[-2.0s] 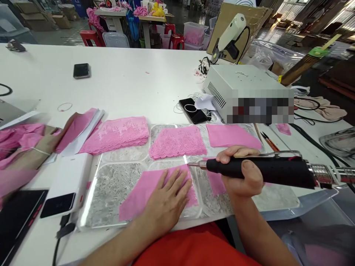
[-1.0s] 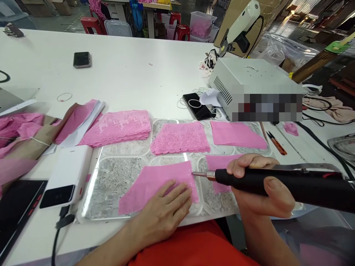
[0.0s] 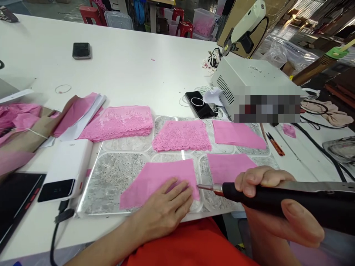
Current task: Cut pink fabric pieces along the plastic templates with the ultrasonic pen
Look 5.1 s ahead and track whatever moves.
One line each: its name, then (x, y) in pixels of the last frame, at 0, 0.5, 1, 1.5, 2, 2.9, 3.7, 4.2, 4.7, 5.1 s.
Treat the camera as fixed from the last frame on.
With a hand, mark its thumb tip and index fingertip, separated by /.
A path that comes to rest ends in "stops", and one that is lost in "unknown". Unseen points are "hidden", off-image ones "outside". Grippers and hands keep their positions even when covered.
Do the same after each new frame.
black ultrasonic pen: (286, 200) (282, 192) (252, 170) (242, 166) (222, 167) (180, 177) (179, 177) (178, 177) (166, 186) (150, 204)
left hand: (186, 206)/(194, 200) (174, 199)/(181, 191) (143, 192)/(152, 181) (142, 192)/(152, 182) (136, 197)/(147, 187) (127, 220)/(136, 206) (125, 223)/(134, 209) (124, 226)/(132, 211) (120, 231)/(127, 217) (116, 235)/(126, 220)
right hand: (291, 203)/(267, 185) (289, 194)/(268, 175) (237, 162)/(230, 155) (228, 159)/(223, 156) (209, 158)/(205, 153) (168, 169)/(165, 162) (172, 169)/(168, 162) (171, 171)/(169, 165) (158, 180)/(157, 173) (145, 201)/(143, 185)

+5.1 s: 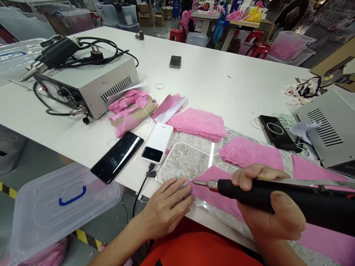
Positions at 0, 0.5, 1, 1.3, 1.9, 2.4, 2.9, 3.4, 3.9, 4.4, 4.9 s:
black ultrasonic pen: (280, 199) (280, 204) outside outside outside outside outside hidden outside hidden hidden
left hand: (185, 206)/(194, 199) (185, 206)/(194, 199) (185, 200)/(199, 199) (225, 197)/(240, 201) (293, 222)/(302, 215) (293, 223)/(303, 214) (295, 223)/(304, 214) (289, 215)/(307, 211) (311, 222)/(327, 216) outside outside
right hand: (275, 193)/(262, 179) (264, 194)/(254, 182) (347, 203)/(321, 182) outside outside outside outside outside outside unknown

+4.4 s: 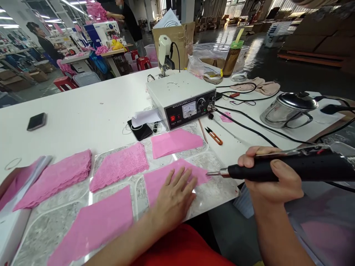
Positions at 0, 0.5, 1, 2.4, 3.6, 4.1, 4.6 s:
black ultrasonic pen: (286, 168) (292, 173) (235, 150) (225, 147) (283, 169) (267, 163) (252, 159)
left hand: (194, 192)/(196, 178) (200, 197)/(200, 177) (184, 191)/(183, 174) (181, 190)/(184, 174) stops
right hand: (270, 164)/(263, 157) (284, 169)/(277, 163) (221, 144)/(217, 142) (212, 142)/(211, 141) (267, 164)/(259, 159) (257, 160)/(249, 155) (238, 157)/(232, 153)

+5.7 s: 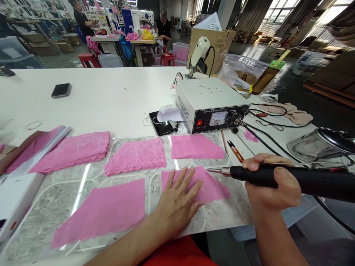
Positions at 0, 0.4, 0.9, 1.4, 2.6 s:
black ultrasonic pen: (288, 179) (254, 171) (247, 171) (242, 170) (227, 172)
left hand: (202, 201)/(202, 180) (169, 199)/(175, 184) (166, 199)/(171, 185) (167, 200)/(172, 186) (162, 206)/(166, 192)
right hand: (273, 171)/(267, 166) (239, 163)/(234, 158) (235, 164)/(230, 159) (229, 163)/(225, 158) (216, 166)/(213, 161)

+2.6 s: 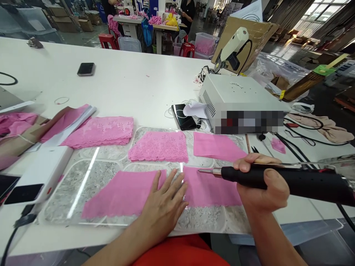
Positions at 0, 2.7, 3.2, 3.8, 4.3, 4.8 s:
black ultrasonic pen: (280, 180) hidden hidden (253, 243) (232, 241) (229, 244)
left hand: (184, 198)/(188, 185) outside/(229, 261) (186, 236)/(190, 225) (161, 234)/(167, 225) stops

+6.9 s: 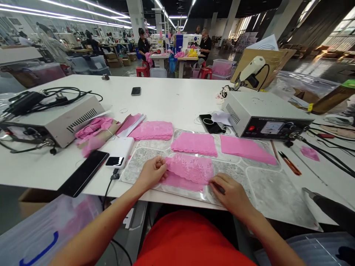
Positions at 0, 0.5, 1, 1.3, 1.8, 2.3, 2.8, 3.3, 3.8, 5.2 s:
pink lace-backed fabric piece: (189, 168) (180, 174) (176, 172) (175, 166) (154, 116) (151, 128) stops
pink lace piece: hidden hidden hidden hidden hidden (191, 142) (191, 142) (193, 138) (175, 169) (173, 169)
left hand: (169, 165)/(166, 167) (151, 177)/(153, 179) (148, 180)/(153, 175) (149, 160)/(148, 166) (133, 118)/(135, 122) (165, 142)/(166, 144) (177, 141)/(177, 146) (173, 139)/(174, 143) (153, 169)/(153, 172) (172, 140)/(173, 143)
right hand: (212, 183)/(209, 184) (201, 189)/(197, 191) (200, 185)/(199, 187) (203, 172)/(204, 177) (173, 116)/(171, 118) (201, 140)/(198, 142) (203, 147)/(201, 147) (211, 146)/(204, 145) (200, 173)/(192, 174) (178, 143)/(176, 141)

